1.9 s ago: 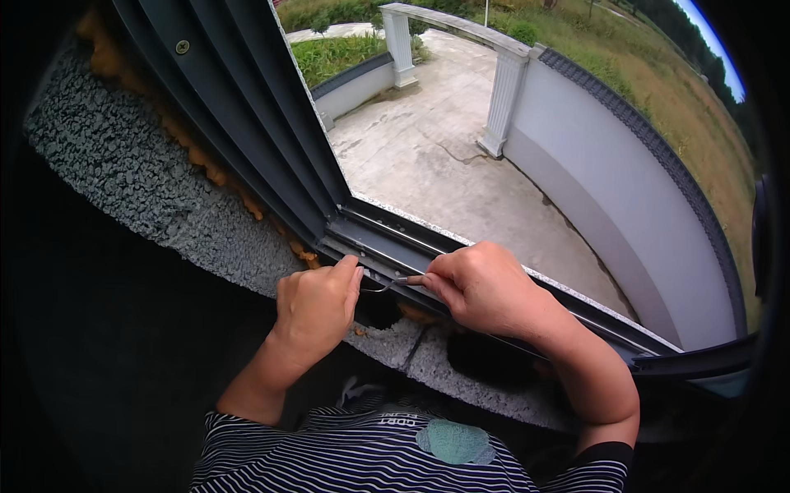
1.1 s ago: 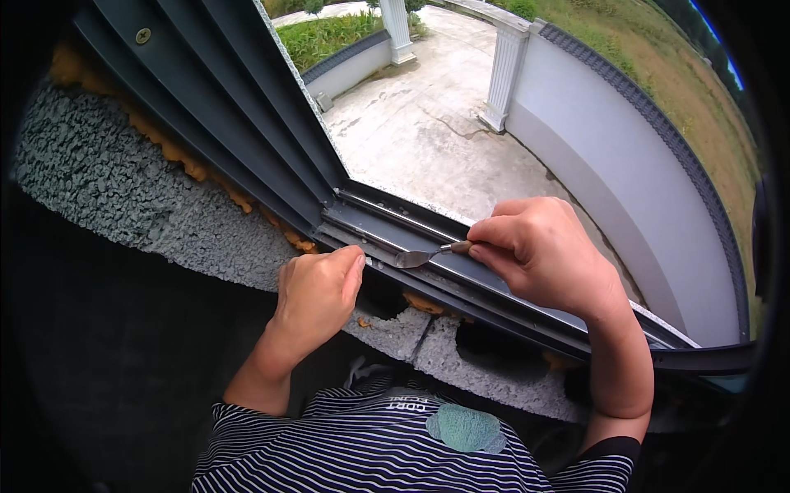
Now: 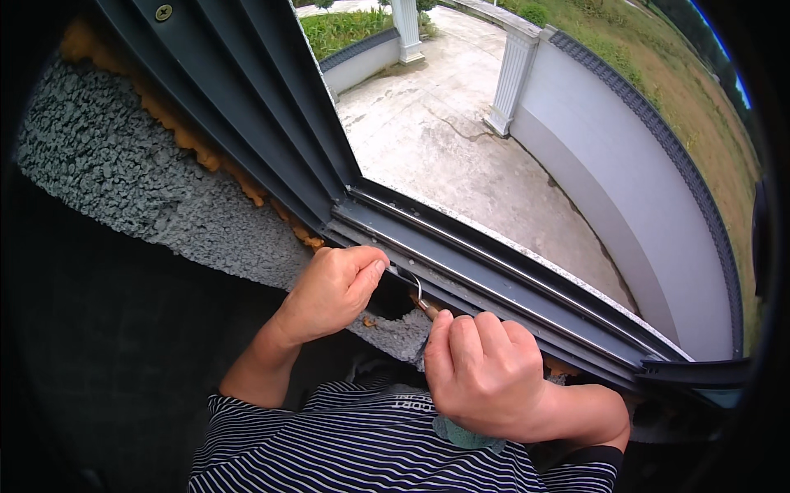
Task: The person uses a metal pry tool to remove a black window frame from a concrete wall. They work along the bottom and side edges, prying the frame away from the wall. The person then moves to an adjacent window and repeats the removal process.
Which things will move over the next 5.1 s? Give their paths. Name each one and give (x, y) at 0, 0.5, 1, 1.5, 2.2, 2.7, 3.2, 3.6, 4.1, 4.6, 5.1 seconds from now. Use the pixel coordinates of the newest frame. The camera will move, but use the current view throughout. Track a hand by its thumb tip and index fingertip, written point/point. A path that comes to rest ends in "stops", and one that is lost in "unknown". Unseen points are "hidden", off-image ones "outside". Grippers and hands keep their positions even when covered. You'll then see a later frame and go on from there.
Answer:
small metal pry tool with wooden handle: (422, 303) (426, 298) (430, 294) (442, 285) (413, 282) (451, 288) (482, 285) (440, 269) (441, 267) (435, 265) (433, 265)
left hand: (382, 263)/(384, 272) (386, 262)/(395, 266) (387, 274)/(391, 262) (357, 254)/(359, 240) (376, 254)/(378, 241) (385, 256)/(388, 247) (386, 257)/(388, 246) (387, 255)/(388, 243) (386, 257)/(391, 246) (386, 257)/(387, 242) (388, 263)/(404, 252)
right hand: (452, 331)/(456, 335) (457, 332)/(458, 312) (458, 320)/(458, 304) (469, 316)/(470, 295) (437, 312)/(440, 297) (482, 315)/(494, 320) (509, 299)/(521, 309) (467, 287)/(479, 295) (468, 282)/(468, 277) (464, 280)/(478, 291) (455, 283)/(466, 290)

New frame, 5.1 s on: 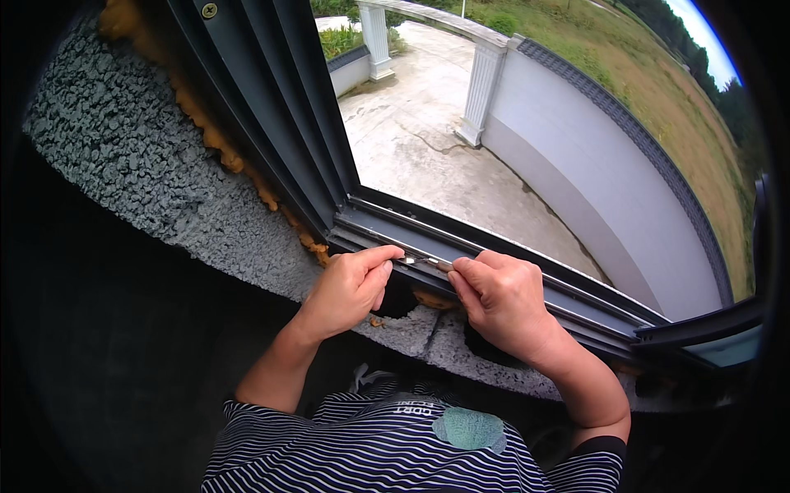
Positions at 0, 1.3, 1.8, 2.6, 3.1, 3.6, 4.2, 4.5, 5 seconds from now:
small metal pry tool with wooden handle: (433, 261) (423, 258) (416, 272) (458, 297) (430, 302) (442, 294) (437, 299) (424, 296) (419, 291)
left hand: (389, 264)/(402, 254) (387, 264)/(387, 250) (385, 271)/(382, 261) (390, 275)/(393, 261) (393, 276)/(395, 264) (386, 277)/(390, 264) (379, 318)/(383, 304) stops
right hand: (455, 276)/(465, 282) (438, 268)/(439, 266) (435, 285)/(440, 280) (493, 324)/(489, 304) (457, 333)/(455, 315) (471, 319)/(470, 304) (468, 326)/(465, 306) (456, 322)/(450, 301) (453, 315)/(442, 294)

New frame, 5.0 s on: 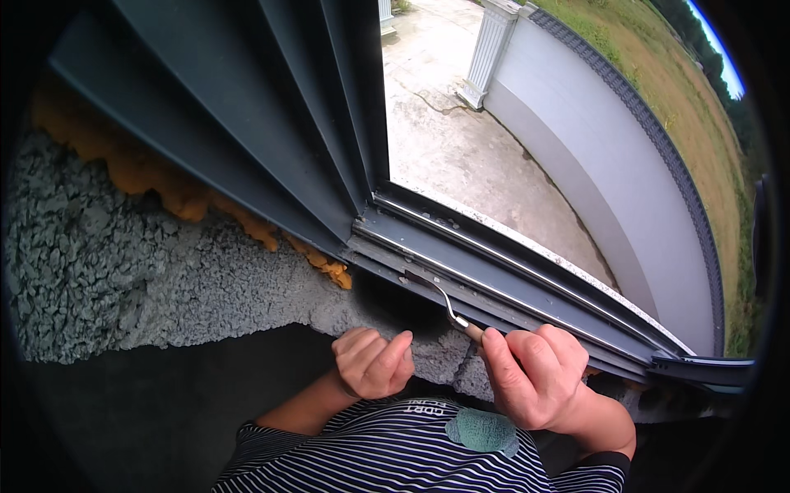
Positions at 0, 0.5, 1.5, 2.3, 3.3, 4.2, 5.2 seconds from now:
small metal pry tool with wooden handle: (460, 322) (450, 320) (468, 302) (473, 295) (479, 286) (492, 296) (486, 289)
right hand: (495, 349)/(490, 333) (482, 346)/(479, 329) (493, 328)/(499, 315) (491, 324)/(499, 311) (502, 310)/(508, 299) (515, 315)/(519, 305) (510, 305)/(513, 297)

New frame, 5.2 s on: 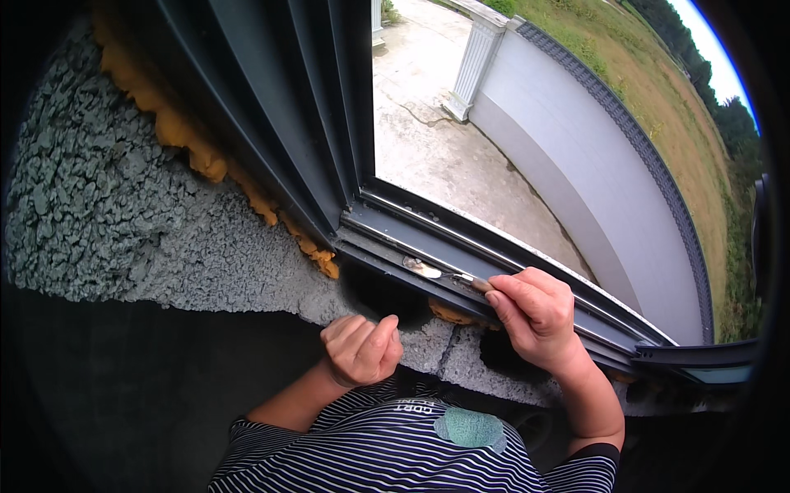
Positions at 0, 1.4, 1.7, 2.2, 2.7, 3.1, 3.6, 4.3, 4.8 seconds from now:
small metal pry tool with wooden handle: (467, 279) (470, 274) (469, 275) (466, 273) (463, 273) (461, 273) (462, 275) (479, 302) (528, 303)
right hand: (490, 294)/(493, 285) (494, 289)/(494, 282) (494, 291)/(496, 286) (492, 288)/(495, 284) (489, 287)/(489, 282) (486, 287)/(489, 286) (486, 288)/(489, 287) (509, 315)/(508, 313) (554, 311)/(563, 320)

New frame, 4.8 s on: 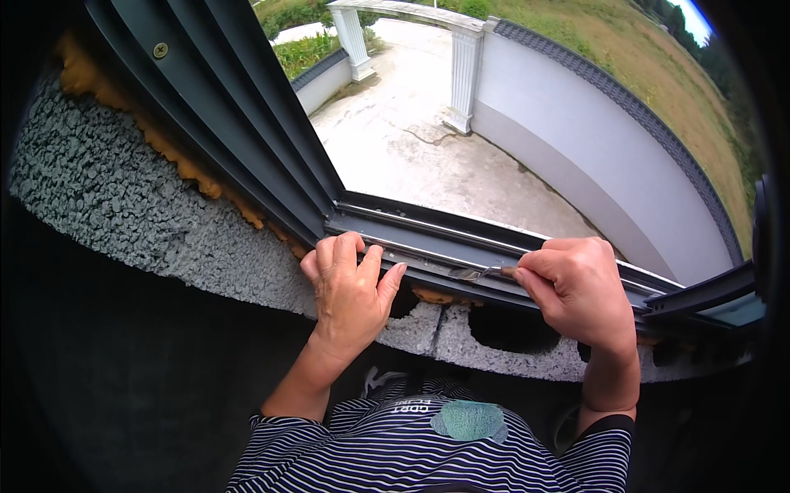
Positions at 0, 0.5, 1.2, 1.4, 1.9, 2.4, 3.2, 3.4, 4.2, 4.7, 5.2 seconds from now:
small metal pry tool with wooden handle: (495, 270) (467, 265) (448, 262) (446, 262) (444, 256) (425, 290) (393, 240) (377, 227) (375, 229) (381, 232) (396, 289)
left hand: (399, 270)/(379, 249) (415, 281)/(402, 257) (409, 281)/(403, 257) (408, 280)/(404, 258) (404, 272)/(403, 256) (379, 298)/(371, 276) (399, 305)/(390, 315) (399, 306)/(391, 317) stops
right hand: (522, 273)/(535, 281) (491, 275)/(502, 278) (470, 274)/(476, 271) (470, 272)/(474, 269) (469, 265)/(469, 262) (451, 296)/(456, 298) (422, 255)/(415, 239) (399, 245)/(393, 230) (403, 262)/(390, 228) (419, 267)/(396, 233) (427, 295)/(418, 286)

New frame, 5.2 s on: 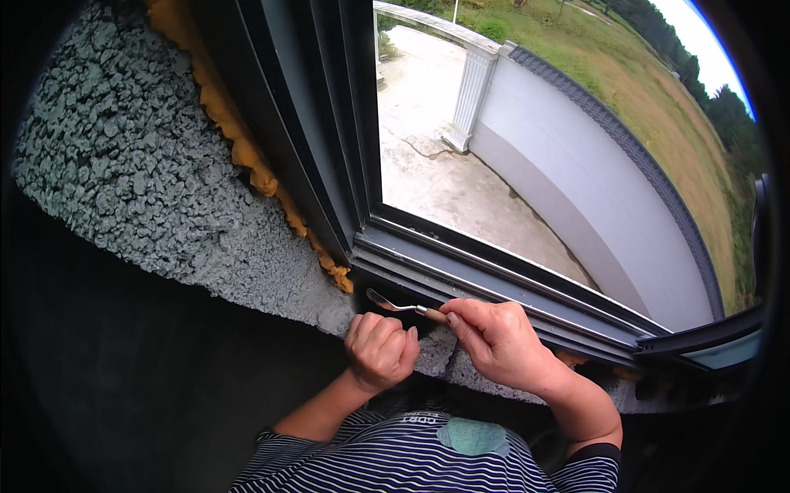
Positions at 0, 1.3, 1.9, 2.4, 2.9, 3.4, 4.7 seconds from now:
small metal pry tool with wooden handle: (421, 311) (486, 250) (484, 242) (468, 238) (497, 248) (507, 254) (480, 261)
left hand: (412, 330)/(401, 341) (406, 341)/(399, 345) (409, 342)/(407, 335) (399, 326)/(405, 305) (426, 265)/(425, 245) (419, 248)/(416, 234) (429, 249)/(430, 240)
right hand: (452, 320)/(443, 310) (509, 263)/(507, 261) (511, 249)/(501, 246) (494, 249)/(485, 241) (522, 257)/(513, 253) (537, 280)/(529, 264) (505, 296)/(512, 284)

